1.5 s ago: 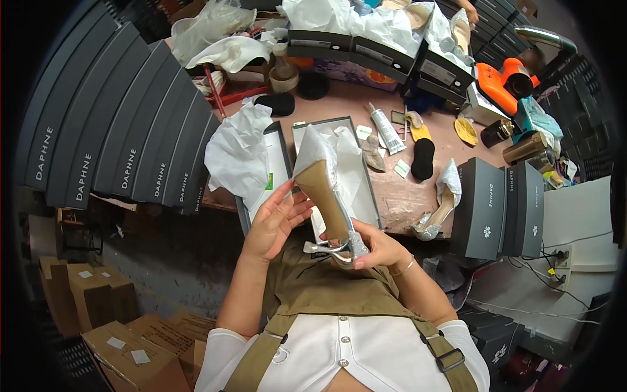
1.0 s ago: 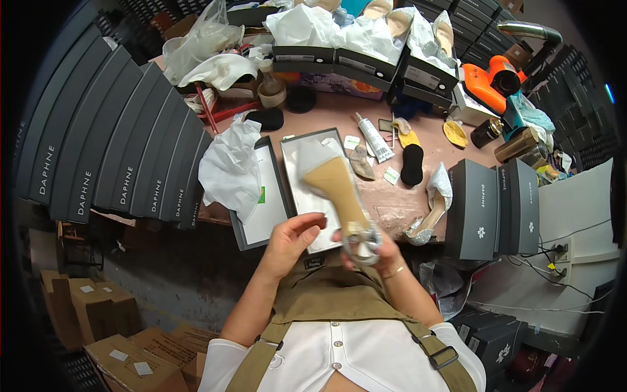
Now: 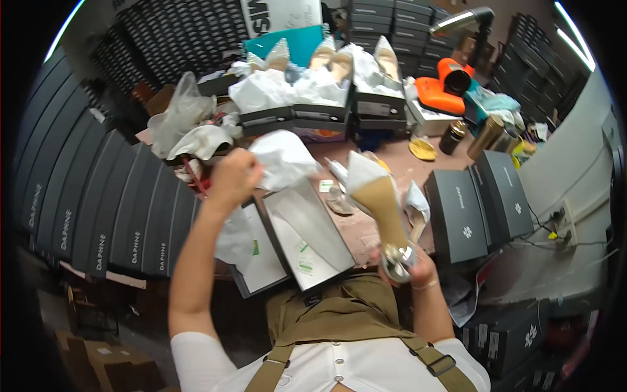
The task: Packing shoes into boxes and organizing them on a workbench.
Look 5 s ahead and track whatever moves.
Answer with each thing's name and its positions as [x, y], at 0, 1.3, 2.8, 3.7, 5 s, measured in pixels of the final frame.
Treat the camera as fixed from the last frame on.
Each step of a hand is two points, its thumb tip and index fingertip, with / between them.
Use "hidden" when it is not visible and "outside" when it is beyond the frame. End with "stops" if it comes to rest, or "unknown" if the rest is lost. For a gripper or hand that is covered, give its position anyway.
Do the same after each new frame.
white dust bag: [284, 160] [289, 211] [271, 280] [399, 206] [311, 249]
white dust bag: [233, 235] [233, 235] [233, 235] [233, 235] [240, 212]
thin white divider sheet: [299, 211] [299, 211] [299, 211] [318, 208] [293, 230]
left hand: [260, 166]/[252, 167] [258, 225]/[259, 201] [242, 268]/[276, 253] [300, 210]/[290, 204] [225, 195]/[221, 199]
right hand: [418, 273]/[377, 249] [302, 245]/[300, 196] [297, 332]/[275, 332] [413, 219]/[400, 207] [398, 272]/[408, 244]

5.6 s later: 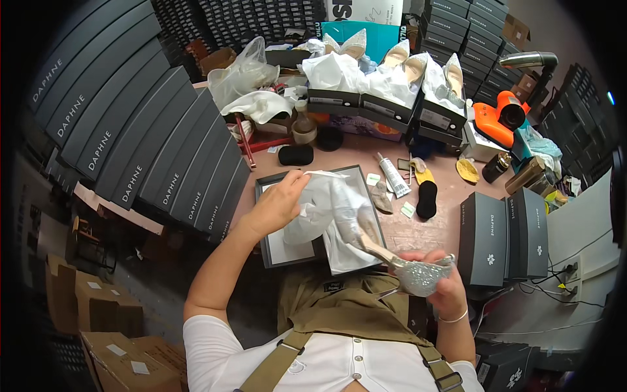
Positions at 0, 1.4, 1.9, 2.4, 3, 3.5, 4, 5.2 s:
white dust bag: [315, 208] [346, 205] [341, 202] [274, 215] [345, 220] [349, 219] hidden hidden
dark grey shoebox base: [351, 223] [351, 223] [351, 223] [351, 223] [351, 223] [350, 217] [340, 237] hidden
dark grey shoebox lid: [286, 225] [286, 225] [286, 225] [286, 225] [286, 225] [289, 194] [338, 217] hidden
left hand: [296, 204]/[307, 177] [373, 266]/[384, 255] [369, 266]/[378, 252] [267, 245]/[248, 227] [321, 220]/[321, 212] [277, 248]/[290, 239] [312, 228]/[317, 232] [316, 254]/[313, 237]
right hand: [441, 282]/[420, 256] [398, 228]/[370, 215] [357, 225]/[346, 213] [320, 287]/[311, 265] [359, 232]/[368, 206] [369, 222]/[375, 198] [358, 215]/[366, 215] unknown

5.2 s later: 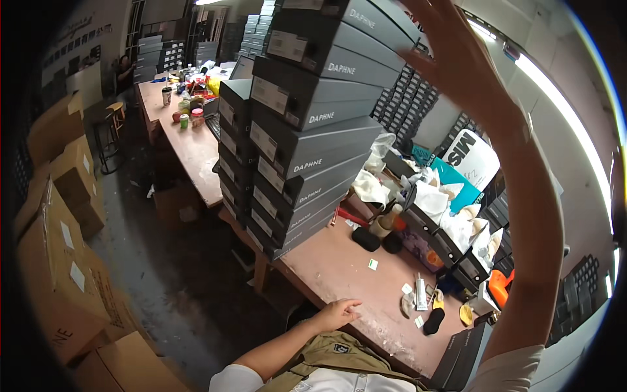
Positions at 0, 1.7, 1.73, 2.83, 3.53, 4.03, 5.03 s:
dark grey shoebox lid: hidden [354, 296] [355, 296] [330, 282] stops
white dust bag: hidden hidden hidden [410, 296] [387, 295] [441, 288] [388, 296]
left hand: [356, 315]/[358, 303] [345, 297]/[336, 284] [346, 297]/[338, 284] [324, 286]/[324, 263] [383, 311]/[384, 306] [396, 305]/[394, 296] [371, 321]/[361, 299]
right hand: [410, 68]/[400, 20] [480, 329]/[487, 327] [478, 330]/[484, 330] [375, 311]/[387, 294] [390, 296]/[392, 295] [450, 285]/[449, 280] [410, 306]/[419, 298]

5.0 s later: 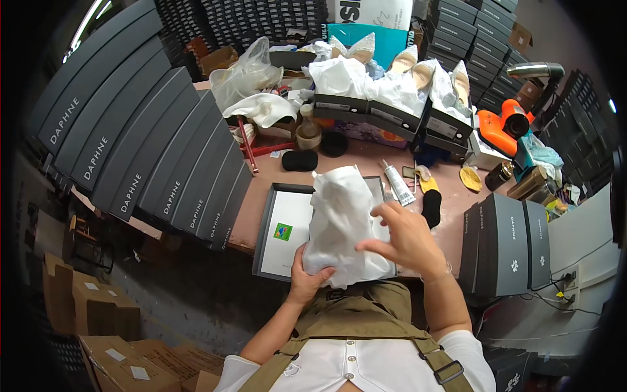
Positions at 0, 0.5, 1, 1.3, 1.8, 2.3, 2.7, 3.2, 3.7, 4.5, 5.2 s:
white dust bag: [343, 225] [335, 270] [272, 219] [279, 225] stops
silver high-heeled shoe: hidden [374, 233] [387, 209] [328, 251] [327, 269] [340, 277] [355, 287] [378, 286] [389, 274] [336, 267] [324, 282]
crumpled white tissue paper: hidden hidden [365, 184] [331, 209] [333, 226] [341, 223] [433, 303] [432, 317] hidden hidden hidden
left hand: [335, 268]/[318, 243] [309, 287]/[313, 253] [299, 247]/[295, 226] [304, 237]/[338, 241] [306, 249]/[329, 254] [333, 255]/[361, 275] [343, 267]/[356, 288] [367, 267]/[378, 280] [363, 261]/[389, 273] [320, 261]/[319, 245] [309, 284]/[327, 302]
right hand: [357, 244]/[373, 222] [378, 256]/[363, 207] [399, 238]/[412, 218] [362, 288]/[350, 269] [346, 261]/[343, 254] [365, 243]/[365, 234] [453, 316]/[448, 316] [436, 325]/[437, 324] [399, 308]/[402, 275] [307, 241]/[316, 232] [350, 278]/[351, 236]

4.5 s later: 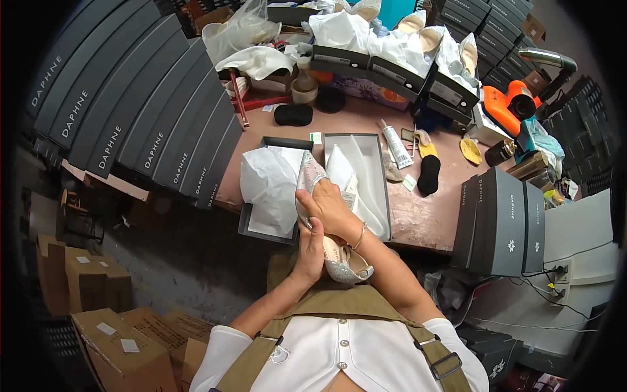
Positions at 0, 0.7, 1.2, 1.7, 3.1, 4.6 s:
silver high-heeled shoe: [328, 225] [314, 243] [313, 246] [312, 249] [281, 178] [281, 178]
white dust bag: [348, 181] [348, 181] [348, 181] [348, 181] [345, 184] [371, 142]
left hand: [312, 218]/[311, 202] [299, 244]/[317, 265] [301, 247]/[319, 267] [297, 249]/[314, 262] [323, 208]/[321, 189] [308, 252]/[314, 239]
right hand: [298, 196]/[309, 188] [343, 239]/[346, 194] [342, 248]/[346, 201] [346, 244]/[342, 204] [352, 203]/[359, 172] [376, 172]/[384, 167]

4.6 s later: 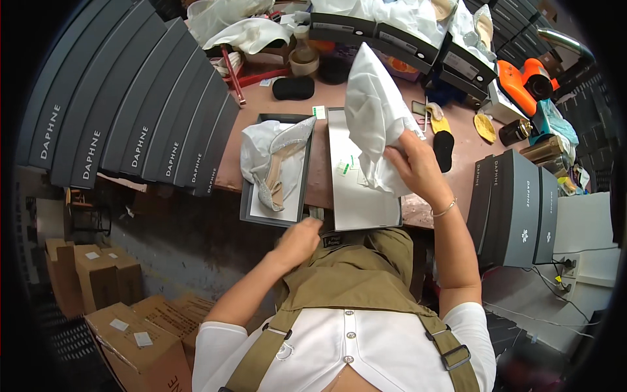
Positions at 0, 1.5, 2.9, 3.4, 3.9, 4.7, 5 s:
white dust bag: [380, 118] [338, 160] [376, 191] stops
silver high-heeled shoe: hidden hidden [359, 221] [336, 217] [339, 222] [330, 205] [327, 229]
crumpled white tissue paper: hidden hidden [363, 161] [355, 168] [352, 127] [358, 159] [358, 159]
left hand: [314, 235]/[319, 222] [262, 161]/[281, 148] [327, 175]/[368, 178] [322, 183]/[362, 189] [316, 196]/[356, 208] [292, 186]/[324, 173] [283, 173]/[314, 177]
right hand: [387, 152]/[395, 146] [326, 214]/[318, 200] [375, 209]/[370, 198] [404, 184]/[396, 179] [373, 142]/[375, 135] [301, 183]/[307, 177] [291, 224]/[311, 210]

